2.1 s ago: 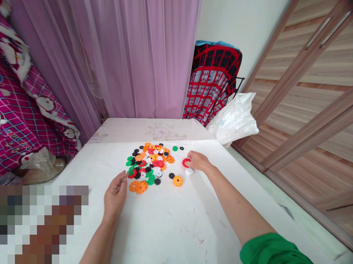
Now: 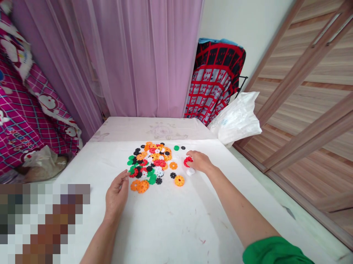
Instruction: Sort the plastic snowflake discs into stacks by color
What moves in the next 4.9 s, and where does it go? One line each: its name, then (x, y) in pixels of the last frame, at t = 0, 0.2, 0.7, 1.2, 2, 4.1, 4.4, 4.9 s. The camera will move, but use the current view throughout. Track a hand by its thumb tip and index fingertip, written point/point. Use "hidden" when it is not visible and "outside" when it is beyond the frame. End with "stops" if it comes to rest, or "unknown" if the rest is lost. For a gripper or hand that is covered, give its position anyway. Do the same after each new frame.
stack of red snowflake discs: (188, 164) (188, 164) (188, 164) (188, 164) (188, 164) (210, 141) stops
red snowflake disc: (162, 164) (162, 164) (162, 164) (162, 163) (192, 156) hidden hidden hidden
left hand: (127, 178)/(129, 174) (127, 178)/(129, 174) (127, 178)/(129, 174) (127, 178)/(130, 174) (128, 178)/(130, 174) (124, 184)/(124, 177) (128, 180)/(128, 176) (129, 179)/(131, 174)
right hand: (189, 162)/(187, 155) (196, 160)/(192, 158) (198, 164)/(196, 167) (166, 165)/(164, 163) (192, 160)/(190, 154) (207, 146)/(208, 142) (220, 155)/(218, 154) (189, 185)/(188, 179)

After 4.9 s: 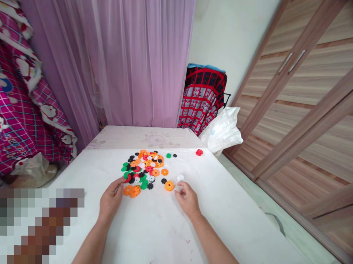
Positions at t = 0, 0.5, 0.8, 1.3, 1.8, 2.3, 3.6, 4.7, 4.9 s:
stack of white snowflake discs: (180, 177) (180, 177) (180, 177) (181, 177) (182, 176) (183, 175) (185, 172) (185, 153) (185, 154)
left hand: (123, 184)/(125, 180) (129, 189)/(129, 180) (129, 190)/(130, 182) (129, 191)/(130, 185) stops
right hand: (179, 190)/(179, 185) (178, 193)/(176, 186) (185, 186)/(189, 178) (180, 181)/(181, 169) (180, 179)/(182, 170) (180, 177)/(181, 174) (184, 174)/(186, 172) (184, 156)/(187, 154) (186, 161)/(189, 158)

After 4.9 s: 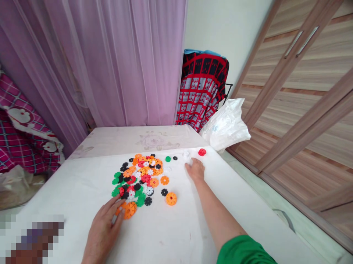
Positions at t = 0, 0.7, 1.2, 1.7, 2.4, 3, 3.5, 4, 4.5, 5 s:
orange snowflake disc: hidden hidden (129, 207) (133, 209) (140, 206) (149, 210) (152, 211) (173, 198) stops
orange snowflake disc: (129, 211) (129, 209) (133, 209) (135, 210) (142, 207) (149, 214) (150, 211) stops
orange snowflake disc: (132, 207) (132, 206) (135, 206) (137, 208) (144, 207) (149, 219) (150, 214) stops
left hand: (123, 210)/(124, 201) (125, 207)/(127, 199) (127, 217)/(126, 204) (134, 214)/(132, 201) (142, 213)/(140, 199) (127, 199)/(130, 191) (120, 198)/(123, 190) (121, 199)/(124, 191) stops
right hand: (187, 164)/(191, 159) (188, 199)/(186, 191) (188, 200)/(184, 193) (187, 201)/(182, 196) (188, 203)/(182, 198) (155, 220)/(155, 213) (152, 217)/(150, 207) (172, 200)/(172, 196) (169, 201)/(171, 193) (168, 201)/(168, 195)

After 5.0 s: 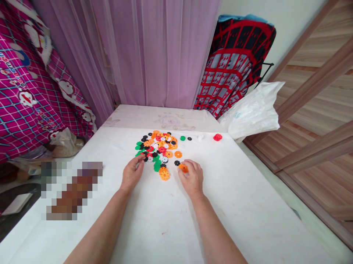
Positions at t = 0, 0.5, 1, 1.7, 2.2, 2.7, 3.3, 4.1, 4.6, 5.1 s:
stack of orange snowflake discs: (183, 168) (184, 168) (184, 168) (184, 168) (184, 168) (184, 168) (184, 168) (191, 156) stops
orange snowflake disc: (164, 173) (165, 175) (185, 167) (184, 167) (184, 167) (184, 167) hidden hidden hidden hidden
orange snowflake disc: (165, 176) (165, 176) (165, 176) (165, 176) (165, 176) (172, 170) (184, 166) (191, 154) hidden hidden
orange snowflake disc: (178, 154) (178, 154) (178, 154) (178, 154) (178, 154) (178, 154) (178, 154) (178, 154) (178, 154) (195, 150)
right hand: (180, 169)/(180, 165) (165, 179)/(165, 175) (183, 169)/(187, 163) (194, 176)/(189, 177) (173, 175)/(172, 171) (173, 173)/(175, 168) (182, 171)/(187, 160) (188, 159)/(193, 150) (177, 157)/(179, 155) (195, 153)/(194, 150)

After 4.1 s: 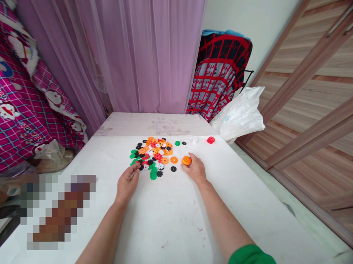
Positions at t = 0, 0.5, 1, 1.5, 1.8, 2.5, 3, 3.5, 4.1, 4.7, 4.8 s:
orange snowflake disc: (174, 160) (174, 160) (190, 154) (187, 158) (186, 159) (188, 159) hidden hidden hidden hidden hidden
orange snowflake disc: (165, 161) (165, 161) (165, 161) (165, 161) (165, 161) (167, 160) (189, 157) (187, 158) (187, 158) hidden hidden
orange snowflake disc: hidden hidden (169, 152) (169, 152) (169, 152) (169, 152) (169, 152) (169, 152) (168, 151) (188, 154) (187, 157)
right hand: (184, 164)/(189, 154) (173, 163)/(175, 161) (190, 158)/(189, 154) (188, 161)/(187, 159) (183, 159)/(181, 158) (168, 164)/(168, 158) (191, 161)/(190, 156) (187, 158)/(185, 154) (166, 155)/(170, 152) (188, 157)/(188, 153) (189, 159)/(188, 156)

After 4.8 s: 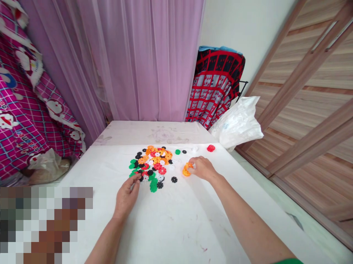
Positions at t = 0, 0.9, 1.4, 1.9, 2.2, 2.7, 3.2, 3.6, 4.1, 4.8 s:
stack of orange snowflake discs: (186, 172) (192, 170) (206, 163) (211, 157) (207, 152) (205, 150) (204, 148) stops
right hand: (190, 169)/(189, 165) (191, 174)/(194, 160) (204, 167)/(208, 156) (209, 160)/(214, 152) (205, 155)/(211, 149) (203, 154)/(209, 151) (205, 155)/(202, 154) (203, 153)/(201, 149) (200, 151)/(200, 147) (209, 154)/(208, 153)

